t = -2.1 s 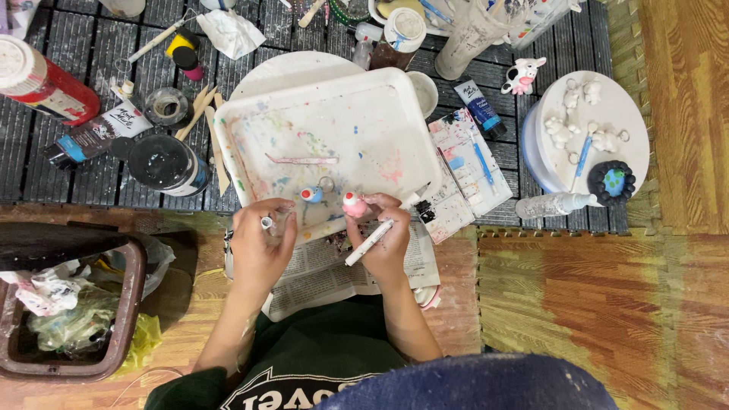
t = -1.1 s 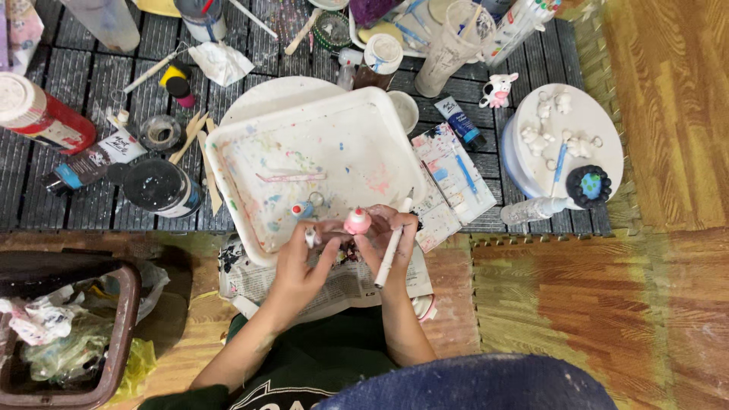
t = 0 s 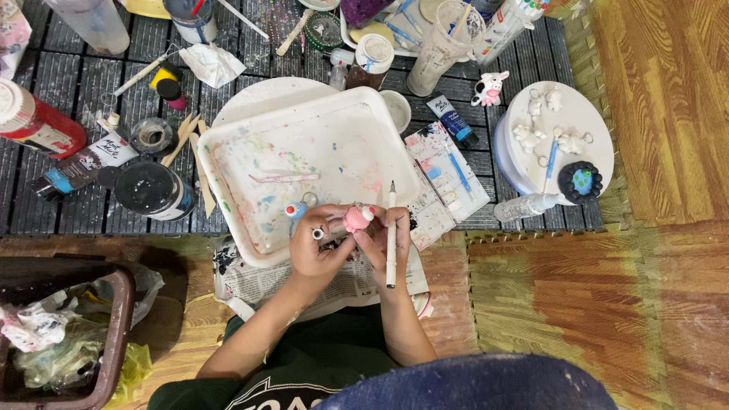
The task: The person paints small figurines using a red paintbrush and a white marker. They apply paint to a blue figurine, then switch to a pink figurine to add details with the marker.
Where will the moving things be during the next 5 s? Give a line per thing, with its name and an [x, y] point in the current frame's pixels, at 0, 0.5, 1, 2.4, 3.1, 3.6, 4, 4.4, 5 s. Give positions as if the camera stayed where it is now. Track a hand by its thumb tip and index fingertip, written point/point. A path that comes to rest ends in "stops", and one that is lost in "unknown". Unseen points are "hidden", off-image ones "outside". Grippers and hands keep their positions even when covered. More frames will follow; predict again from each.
pink figurine keychain: [358, 219] [367, 225] [364, 220] hidden [357, 216] [369, 210] [375, 211] stops
white marker: [392, 237] [404, 236] [401, 231] [394, 226] [391, 223] [399, 232] stops
white marker cap: [319, 233] [321, 206] [317, 188] [329, 183] [323, 180] [332, 181] [332, 196] [332, 206] [325, 211]
left hand: [357, 230]/[328, 229] [343, 217]/[332, 210] [348, 199]/[333, 183] [359, 191]/[345, 189] [352, 190]/[338, 188] [352, 192]/[349, 183] [356, 209]/[345, 200] [353, 222]/[341, 213] [365, 226]/[337, 212]
right hand: [358, 234]/[383, 223] [368, 235]/[393, 222] [368, 229]/[391, 216] [363, 218]/[385, 211] [353, 226]/[384, 210] [357, 225]/[398, 212] [360, 224]/[404, 213] [362, 222]/[404, 217] [391, 217]/[396, 214]

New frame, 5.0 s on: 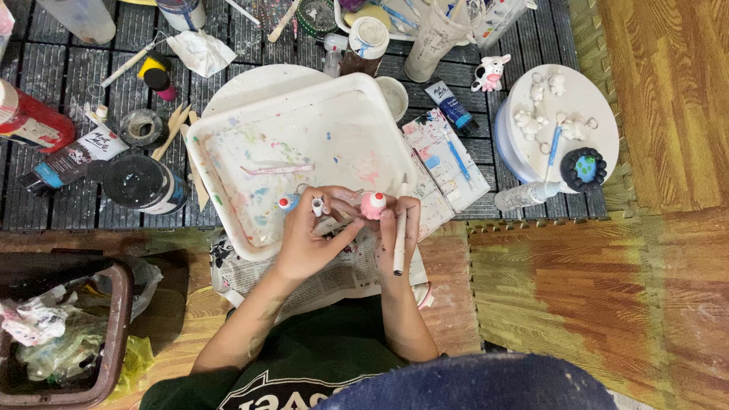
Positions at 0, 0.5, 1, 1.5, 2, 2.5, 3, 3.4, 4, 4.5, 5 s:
pink figurine keychain: [372, 206] [360, 210] [361, 209] [352, 212] [347, 206] [334, 190] [288, 182] [261, 175] [323, 200] [334, 197] [354, 196]
white marker: [401, 228] [396, 228] [395, 229] [388, 229] [381, 224] [390, 221] [392, 220] [390, 221] [356, 207] [372, 211] [385, 217]
white marker cap: [318, 206] [321, 219] [308, 216] [295, 183] [300, 182] [289, 171] [234, 164] [202, 156] [265, 171] [274, 167] [293, 174]
left hand: [360, 221]/[331, 207] [357, 223]/[328, 213] [337, 217]/[319, 205] [327, 184]/[308, 181] [337, 187]/[315, 183] [334, 175]/[305, 171] [282, 165]/[252, 164] [252, 156]/[219, 158] [313, 184]/[284, 177] [319, 182]/[292, 174] [331, 181]/[312, 173]
right hand: [387, 211]/[392, 207] [375, 216]/[386, 215] [364, 222]/[386, 214] [356, 225]/[379, 216] [349, 221]/[373, 210] [361, 211]/[383, 206] [363, 210]/[383, 205] [362, 211]/[380, 207] [328, 211]/[343, 194] [332, 215]/[363, 196] [343, 210]/[383, 199]

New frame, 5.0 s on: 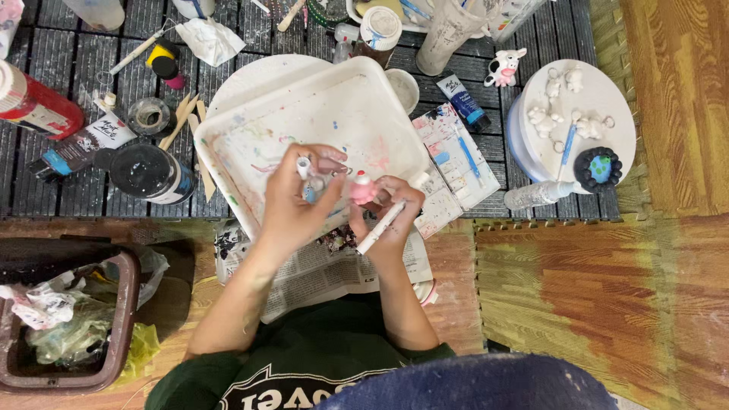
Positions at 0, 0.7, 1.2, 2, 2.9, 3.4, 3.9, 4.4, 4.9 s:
pink figurine keychain: [362, 190] [360, 189] [357, 200] [359, 203] [366, 209] [361, 211] [350, 214] [342, 213] [350, 211]
white marker: [393, 213] [396, 229] [393, 229] [392, 231] [398, 230] [397, 231] [393, 258] [387, 260] [399, 245]
white marker cap: [303, 166] [324, 192] [326, 199] [326, 199] [320, 216] [316, 220] [316, 212] [313, 214] [309, 215]
left hand: [341, 175]/[322, 166] [350, 204]/[339, 198] [357, 215]/[337, 204] [367, 218]/[335, 204] [363, 221]/[331, 211] [355, 218]/[328, 214] [345, 225]/[327, 220] [340, 223]/[328, 219] [349, 221]/[327, 203]
right hand: [351, 204]/[392, 195] [366, 207]/[393, 215] [366, 209]/[391, 215] [361, 216]/[390, 217] [371, 216]/[397, 214] [368, 218]/[392, 217] [359, 235]/[386, 245] [354, 239]/[378, 245] [370, 226]/[396, 224]

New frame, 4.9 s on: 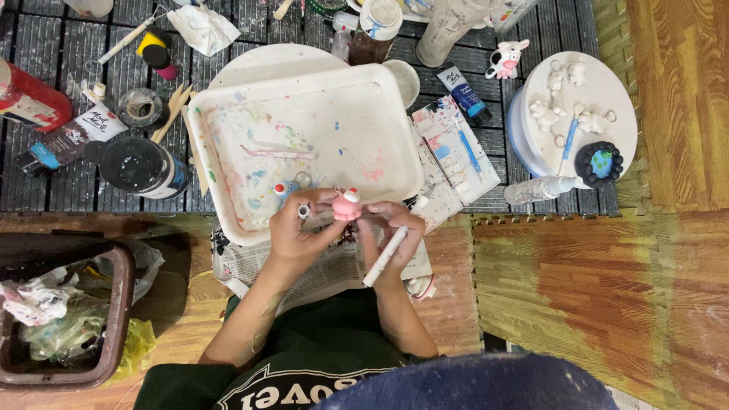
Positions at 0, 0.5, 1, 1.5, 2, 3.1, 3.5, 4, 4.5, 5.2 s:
pink figurine keychain: [346, 206] [353, 213] [359, 218] stops
white marker: [396, 240] [409, 272] [433, 258] [418, 264] [411, 278] [405, 277] [405, 277] [406, 277] [405, 276] [414, 276]
white marker cap: [304, 211] [320, 225] [332, 233] stops
left hand: [346, 217]/[323, 199] [350, 225]/[329, 215] [355, 229]/[336, 219] [354, 228]/[338, 224] stops
right hand: [367, 221]/[393, 220] [394, 241]/[398, 234] [390, 247]/[391, 237] [388, 243]/[392, 234] [374, 242]/[381, 239] [368, 240]/[375, 237] [369, 240]/[376, 236] [370, 238]/[376, 237] [369, 239]/[375, 238] [381, 246]/[384, 243]

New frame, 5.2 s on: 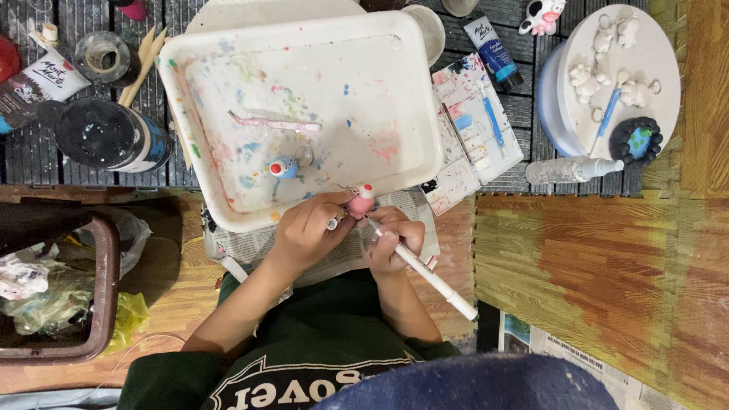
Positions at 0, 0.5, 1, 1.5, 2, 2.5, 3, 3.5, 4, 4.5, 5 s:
pink figurine keychain: [361, 202] [360, 200] [360, 202] [359, 201] [361, 199] [360, 200] [360, 200] [348, 157] [326, 128] [332, 132] [332, 137]
white marker: [421, 269] [413, 270] [412, 270] [413, 269] [414, 268] [413, 267] [413, 266] [434, 196] [402, 176] [407, 190] [406, 190]
white marker cap: [334, 222] [334, 223] [334, 223] [334, 223] [334, 222] [334, 222] [334, 223] [315, 175] [288, 148] [299, 161] [302, 167]
paint-stained white plastic tray: [301, 117] [301, 117] [301, 117] [301, 117] [301, 117] [301, 117] [301, 117] [311, 95] [307, 84] [312, 74] [312, 74]
left hand: [356, 212]/[334, 213] [356, 212]/[335, 212] [355, 213]/[338, 211] [354, 212]/[338, 211] [355, 211]/[339, 208] [355, 212]/[336, 211] [353, 211]/[337, 209] [344, 170]/[327, 148] [328, 144]/[297, 122] [332, 149]/[302, 148] [333, 153]/[305, 151]
right hand: [387, 235]/[389, 228] [375, 229]/[383, 224] [375, 228]/[382, 224] [375, 226]/[382, 224] [377, 226]/[383, 224] [375, 227]/[382, 224] [376, 226]/[383, 223] [399, 168]/[394, 173] [368, 134]/[370, 138] [371, 152]/[368, 154] [368, 150]/[366, 156]

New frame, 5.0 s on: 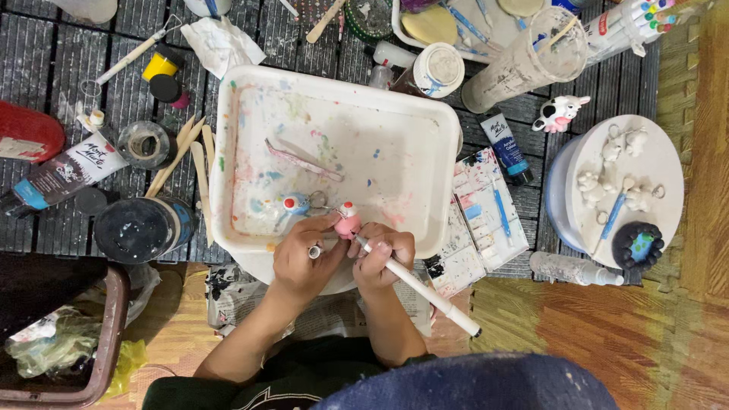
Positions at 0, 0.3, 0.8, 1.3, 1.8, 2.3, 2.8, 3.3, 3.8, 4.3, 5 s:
right hand: [383, 242]/[380, 242] [381, 241]/[379, 241] [381, 241]/[380, 242] [381, 243]/[378, 241] [381, 242]/[379, 241] [382, 241]/[380, 242] [382, 241]/[380, 241] [409, 247]/[397, 243] [399, 246]/[390, 242] [392, 248]/[389, 244] [392, 248]/[388, 243]

